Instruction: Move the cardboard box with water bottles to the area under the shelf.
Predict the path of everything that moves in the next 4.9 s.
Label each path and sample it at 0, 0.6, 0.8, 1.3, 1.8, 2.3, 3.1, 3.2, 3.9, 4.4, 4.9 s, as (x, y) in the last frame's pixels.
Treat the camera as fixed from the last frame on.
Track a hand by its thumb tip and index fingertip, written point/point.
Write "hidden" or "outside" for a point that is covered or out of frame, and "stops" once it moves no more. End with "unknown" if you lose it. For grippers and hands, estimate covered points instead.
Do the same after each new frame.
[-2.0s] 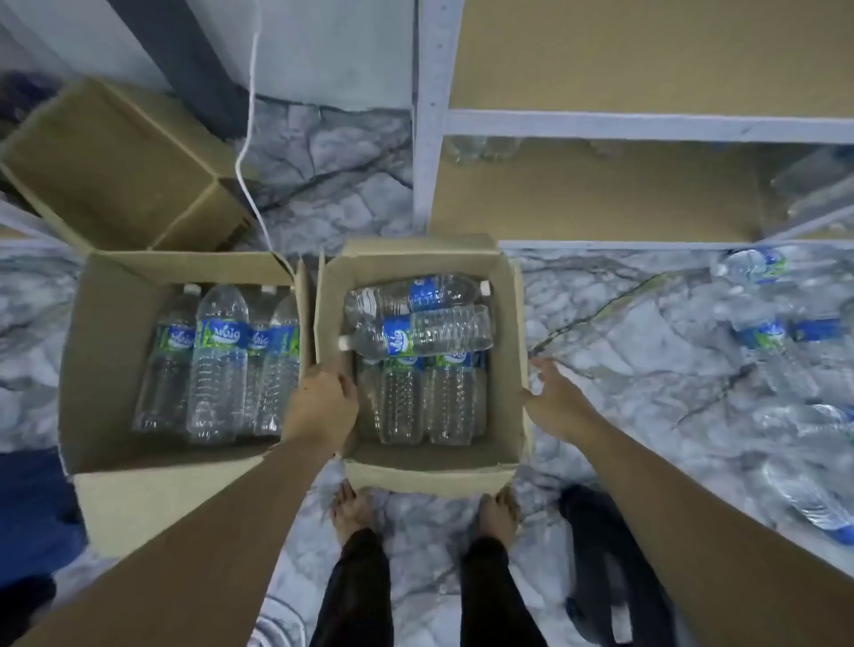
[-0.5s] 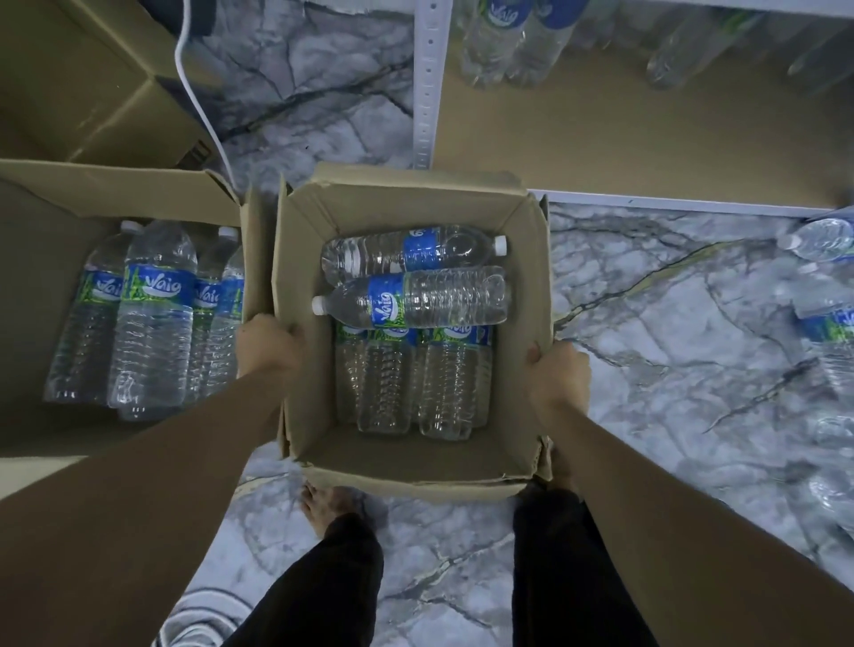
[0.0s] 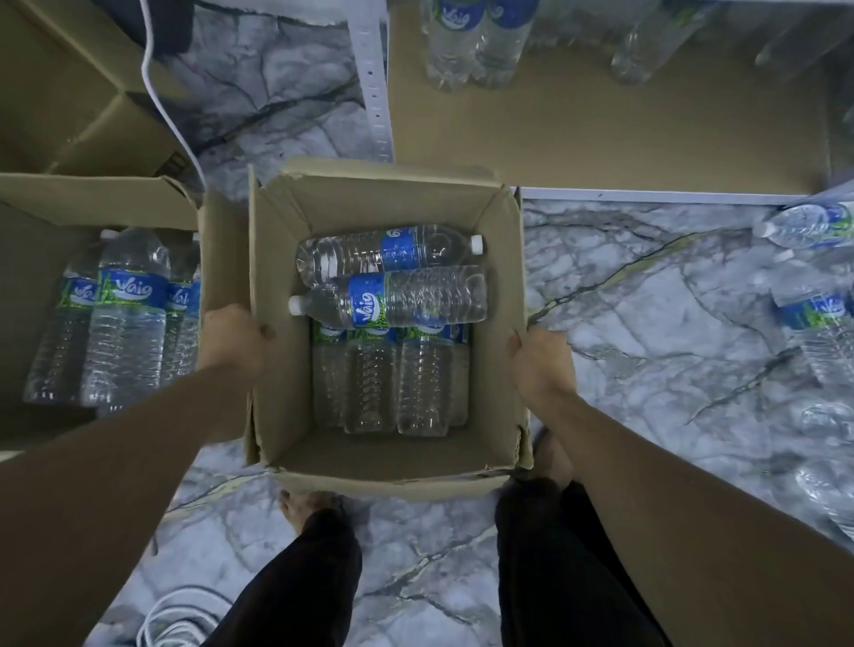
open cardboard box with worn edges: (387, 331) (492, 351) (546, 339) (619, 320) (613, 318) (624, 317) (715, 312) stops
open cardboard box with long flap: (113, 320) (113, 320) (113, 320) (113, 320) (113, 320) (113, 320) (113, 320) (113, 320) (21, 332) (62, 336) (50, 343)
clear water bottle with blue label: (394, 299) (572, 293) (654, 277) (740, 259) (747, 257) (747, 257) (731, 260) stops
clear water bottle with blue label: (372, 374) (539, 378) (618, 357) (705, 335) (700, 331) (697, 331) (664, 333) stops
clear water bottle with blue label: (426, 376) (590, 383) (662, 366) (743, 342) (738, 344) (735, 344) (713, 339) stops
clear water bottle with blue label: (330, 374) (507, 371) (592, 348) (692, 328) (695, 318) (691, 315) hidden hidden hidden hidden hidden
clear water bottle with blue label: (387, 251) (565, 246) (646, 230) (726, 216) (736, 216) (736, 214) (714, 213) stops
left hand: (265, 328)/(244, 339) (430, 315)/(414, 321) (516, 297)/(506, 305) (620, 287)/(607, 300) (624, 280)/(611, 293) (637, 280)/(620, 298) (267, 252)/(271, 279) (142, 258)/(148, 273) outside outside outside
right hand: (516, 330)/(518, 355) (708, 333)/(721, 357) (794, 319)/(799, 346) outside outside outside (453, 287)/(459, 274) (353, 296)/(367, 283) (158, 303)/(221, 275) (219, 316)/(248, 329) (212, 317)/(241, 333)

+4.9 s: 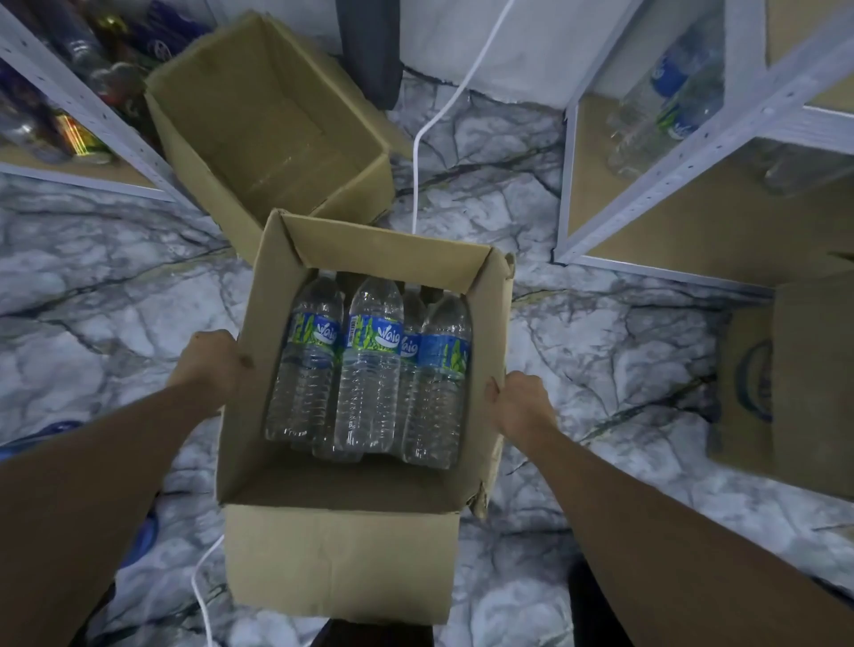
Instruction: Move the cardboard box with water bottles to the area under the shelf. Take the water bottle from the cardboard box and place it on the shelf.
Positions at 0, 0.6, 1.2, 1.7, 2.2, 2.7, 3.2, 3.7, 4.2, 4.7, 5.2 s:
open cardboard box with long flap: (363, 387) (473, 418) (628, 396) (677, 382) (671, 381) (692, 383) (694, 373) stops
left hand: (242, 361)/(224, 372) (368, 380)/(354, 394) (557, 363)/(554, 384) (611, 350)/(621, 365) (614, 346)/(608, 362) (652, 363)/(656, 374) (849, 376)/(819, 390) outside outside (843, 412)/(813, 395) (853, 435)/(768, 395)
right hand: (494, 376)/(507, 392) (622, 398)/(632, 410) (804, 380)/(821, 399) (841, 370)/outside (839, 372)/(847, 391) outside outside outside outside outside outside

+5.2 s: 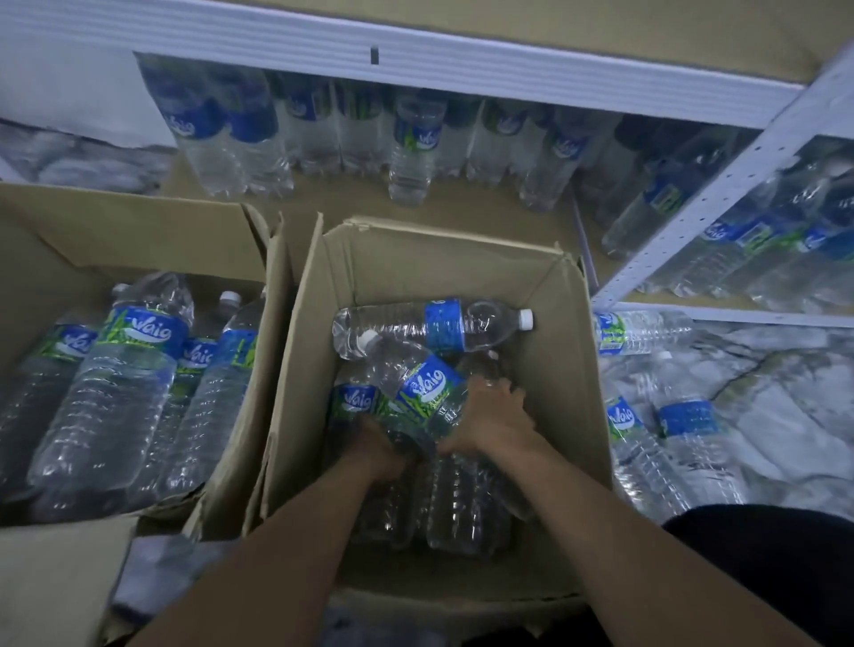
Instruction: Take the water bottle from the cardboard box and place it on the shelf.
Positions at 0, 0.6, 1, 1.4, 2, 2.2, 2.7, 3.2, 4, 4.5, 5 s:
clear water bottle with blue label: (447, 407) (476, 441) (480, 439) (489, 425) (514, 363) (562, 309) (696, 85) outside outside outside outside
clear water bottle with blue label: (387, 467) (387, 461) (389, 474) (385, 457) (400, 399) (439, 362) (558, 7) outside outside outside outside
left hand: (436, 456)/(366, 421) (430, 463)/(391, 445) (433, 478)/(412, 467) (439, 456)/(403, 439) (508, 486)/(348, 374) (617, 497)/(366, 318) (763, 284)/outside outside outside outside outside
right hand: (430, 456)/(472, 381) (444, 466)/(487, 409) (444, 459)/(470, 432) (454, 474)/(505, 425) (485, 468)/(578, 360) (547, 447)/(675, 300) (839, 75)/outside outside outside outside outside

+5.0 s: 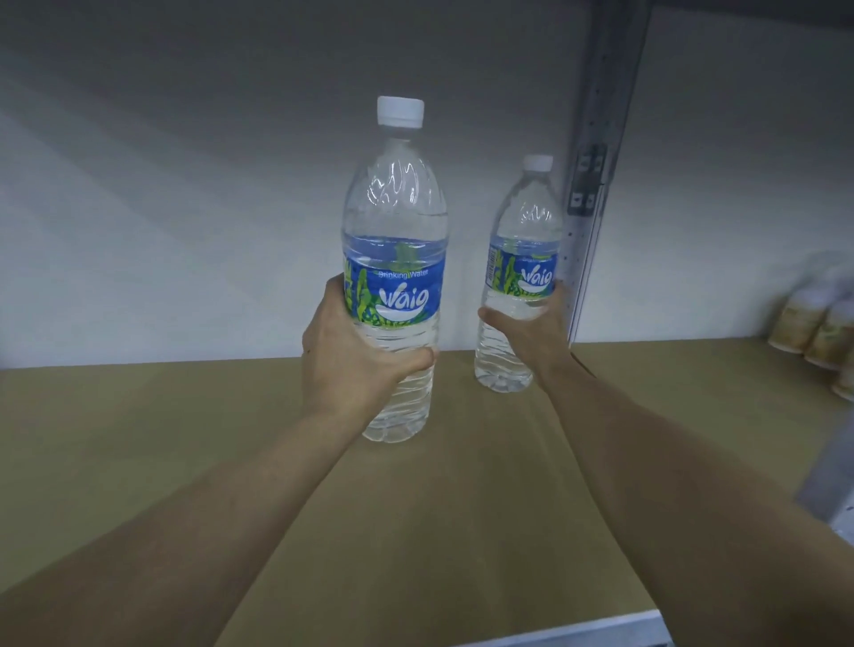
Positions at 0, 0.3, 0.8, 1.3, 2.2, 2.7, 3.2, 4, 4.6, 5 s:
clear water bottle with blue label: (394, 276) (389, 272) (418, 262) (414, 275) (430, 294) stops
left hand: (434, 354)/(378, 295) (441, 347)/(378, 294) (464, 326)/(406, 278) (455, 324)/(403, 281) (443, 389)/(395, 337) (346, 628)/(349, 589) outside outside outside outside
right hand: (484, 314)/(538, 281) (485, 315)/(545, 282) (496, 408)/(525, 391) (497, 409)/(524, 392) (507, 397)/(523, 382) (427, 603)/(424, 542) outside outside outside outside

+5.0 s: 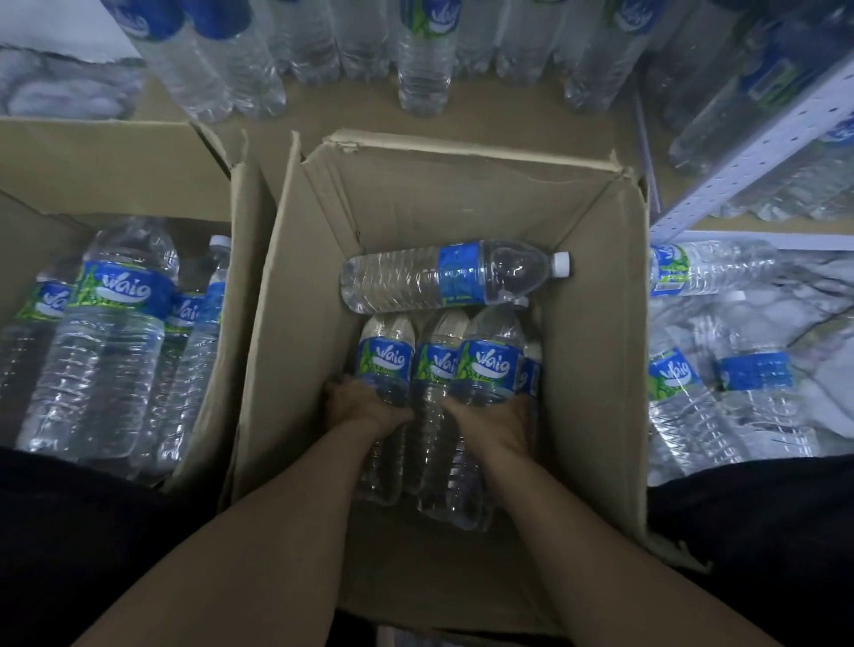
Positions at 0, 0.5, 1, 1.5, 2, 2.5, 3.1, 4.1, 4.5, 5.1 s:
clear water bottle with blue label: (478, 411) (479, 434) (562, 393) hidden hidden outside outside outside stops
clear water bottle with blue label: (380, 400) (384, 430) (439, 327) hidden hidden hidden hidden outside outside outside
left hand: (415, 409)/(357, 381) (440, 434)/(411, 419) (474, 381)/(413, 302) unknown
right hand: (442, 397)/(511, 395) (440, 400)/(464, 406) (502, 362)/(575, 361) unknown

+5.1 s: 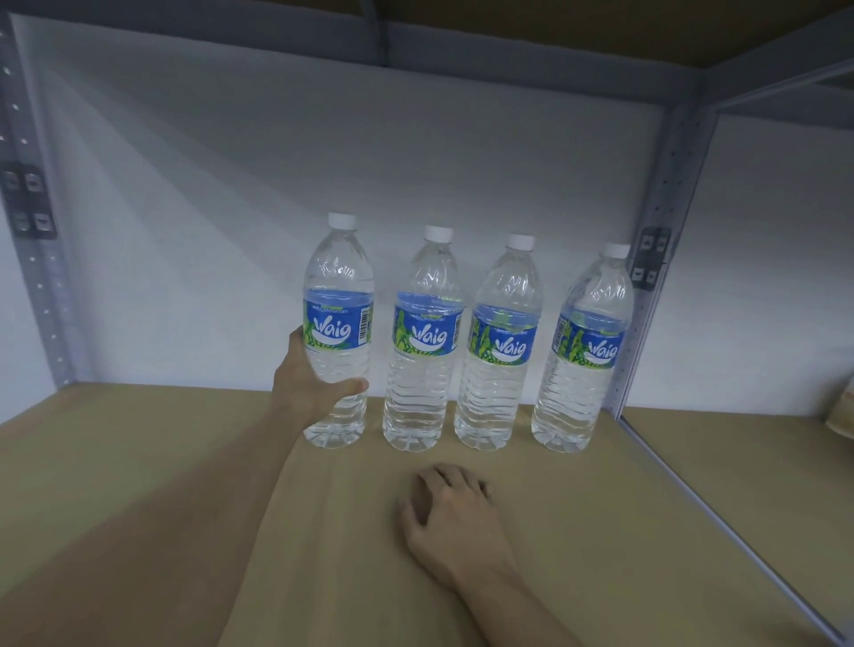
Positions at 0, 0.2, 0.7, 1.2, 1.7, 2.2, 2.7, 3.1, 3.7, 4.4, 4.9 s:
left hand: (366, 381)/(315, 331) (364, 380)/(314, 336) (366, 379)/(314, 351) (342, 429)/(309, 396) outside/(352, 638) outside outside outside outside outside outside
right hand: (404, 498)/(418, 476) (402, 497)/(416, 476) (403, 496)/(416, 479) (408, 489)/(420, 471) (416, 634)/(411, 585) outside outside outside outside outside outside

